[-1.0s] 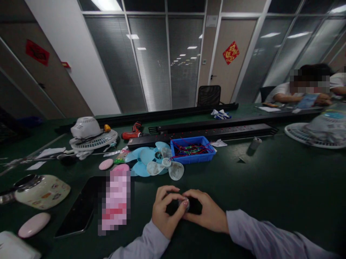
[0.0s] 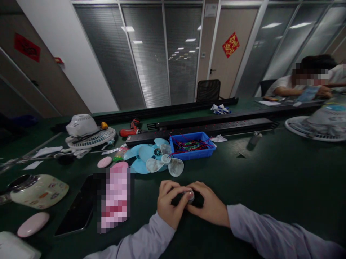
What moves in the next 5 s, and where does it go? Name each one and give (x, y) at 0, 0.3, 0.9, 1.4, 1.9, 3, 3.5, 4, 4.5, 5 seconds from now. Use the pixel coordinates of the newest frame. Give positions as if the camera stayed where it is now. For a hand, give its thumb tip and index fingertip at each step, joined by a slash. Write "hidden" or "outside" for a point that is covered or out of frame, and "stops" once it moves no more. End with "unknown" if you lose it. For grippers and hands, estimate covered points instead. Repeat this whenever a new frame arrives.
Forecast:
left hand: (188, 192)/(190, 190) (187, 192)/(189, 190) (189, 194)/(192, 191) (186, 193)/(189, 189) (186, 197)/(188, 197) (178, 195)/(176, 190) (189, 197)/(191, 193) (188, 197)/(189, 192) stops
right hand: (188, 205)/(184, 195) (187, 205)/(184, 195) (187, 205)/(183, 195) (186, 208)/(184, 197) (183, 214)/(183, 200) (186, 213)/(188, 194) stops

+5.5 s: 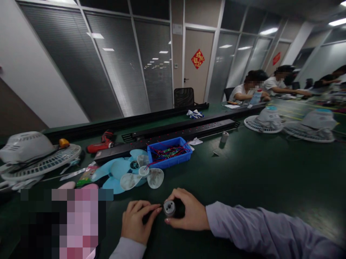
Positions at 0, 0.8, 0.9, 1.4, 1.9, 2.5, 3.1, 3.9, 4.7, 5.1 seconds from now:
tiny dark gear: (162, 207) hidden hidden hidden (161, 200) (161, 197) hidden hidden hidden hidden
left hand: (160, 209)/(158, 206) (165, 206)/(168, 203) (166, 206)/(169, 203) (168, 205)/(170, 203) (159, 202)/(159, 199) (160, 203)/(160, 198) (168, 210)/(170, 203) (170, 208)/(171, 202) (157, 204)/(160, 198) (167, 205)/(171, 202)

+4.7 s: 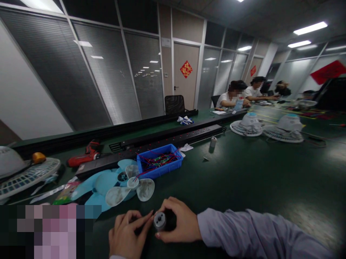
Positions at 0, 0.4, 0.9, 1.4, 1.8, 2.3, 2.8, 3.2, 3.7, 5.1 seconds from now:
left hand: (148, 218)/(150, 212) (157, 219)/(161, 215) (157, 219)/(161, 216) (148, 214)/(150, 210) (149, 215)/(148, 213) (156, 219)/(159, 215) (160, 220)/(162, 213) (151, 215)/(152, 209) (151, 213)/(154, 209) (160, 217)/(164, 210)
right hand: (158, 241)/(161, 219) (160, 237)/(161, 222) (161, 236)/(162, 223) (160, 237)/(160, 222) (160, 236)/(160, 220) (161, 235)/(161, 220) (162, 236)/(162, 220) (161, 235)/(162, 218) (162, 231)/(163, 216) (164, 230)/(165, 217)

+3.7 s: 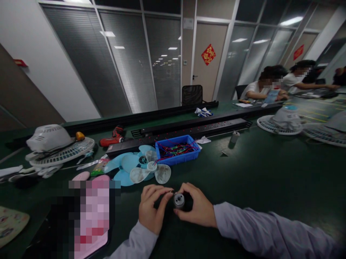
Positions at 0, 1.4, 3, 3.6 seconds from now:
tiny dark gear: (173, 192) hidden (162, 197) (162, 197)
left hand: (169, 194)/(171, 191) (178, 199)/(182, 194) (215, 223)/(217, 211) (272, 228)/(281, 239)
right hand: (178, 212)/(180, 199) (180, 212)/(181, 201) (187, 181)/(180, 186) (181, 184)/(181, 186)

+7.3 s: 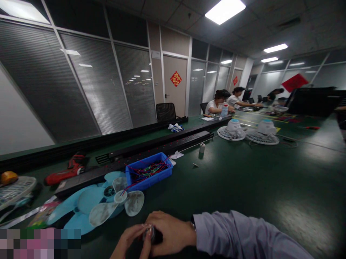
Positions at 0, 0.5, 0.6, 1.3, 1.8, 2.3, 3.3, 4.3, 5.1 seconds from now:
right hand: outside/(143, 238) outside/(145, 239) outside/(146, 239) (143, 258)/(143, 236) (145, 258)/(149, 229) (148, 257)/(150, 230) outside/(150, 230) (147, 256)/(150, 231) (147, 254)/(151, 232)

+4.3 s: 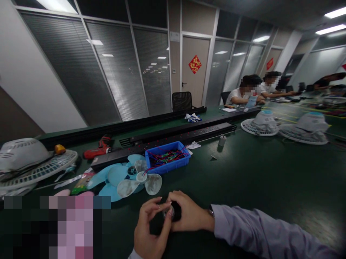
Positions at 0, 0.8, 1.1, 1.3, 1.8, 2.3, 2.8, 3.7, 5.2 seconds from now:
tiny dark gear: hidden hidden hidden hidden (162, 203) (169, 208) hidden hidden hidden
left hand: (167, 211)/(159, 209) (160, 208)/(152, 216) (157, 207)/(154, 207) (155, 209)/(156, 207) (157, 206)/(153, 208) (162, 210)/(156, 215) (166, 214)/(162, 213) (166, 217)/(165, 209) (219, 221)/(220, 216)
right hand: (166, 231)/(169, 211) (166, 230)/(170, 212) (165, 230)/(169, 212) (164, 231)/(168, 212) (164, 231)/(169, 212) (167, 230)/(169, 211) (169, 225)/(170, 213) (168, 224)/(166, 213) (166, 235)/(158, 205)

